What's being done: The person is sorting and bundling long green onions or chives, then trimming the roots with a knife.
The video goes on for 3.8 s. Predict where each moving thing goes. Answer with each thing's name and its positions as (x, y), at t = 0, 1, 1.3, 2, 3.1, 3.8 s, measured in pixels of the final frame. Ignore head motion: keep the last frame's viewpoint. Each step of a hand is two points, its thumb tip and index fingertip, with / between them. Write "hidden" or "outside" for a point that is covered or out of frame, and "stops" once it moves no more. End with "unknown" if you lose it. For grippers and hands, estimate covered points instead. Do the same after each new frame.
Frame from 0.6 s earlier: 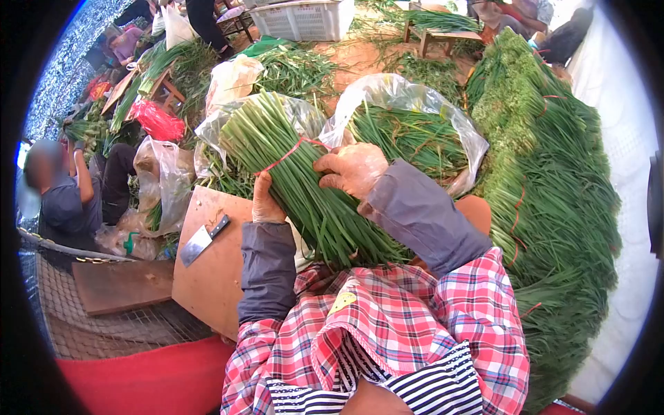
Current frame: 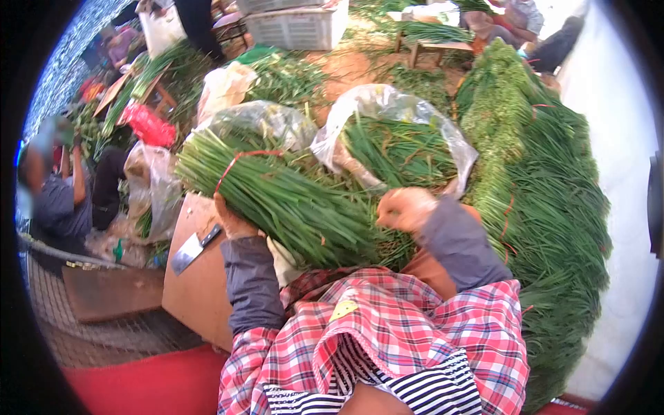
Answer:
chive bundle tied with red string: (278, 199) (279, 193) (261, 198) (269, 186) (334, 131) (554, 257)
left hand: (216, 195)/(237, 169) (234, 195)/(252, 176) (205, 191)/(222, 164) (207, 180)/(223, 157) (320, 148)/(316, 117) (411, 203)/(434, 167)
right hand: (380, 225)/(382, 221) (302, 194)/(303, 190) (383, 262)/(389, 253) (356, 193)/(349, 194) (380, 202)/(350, 237) (555, 268)/(550, 267)

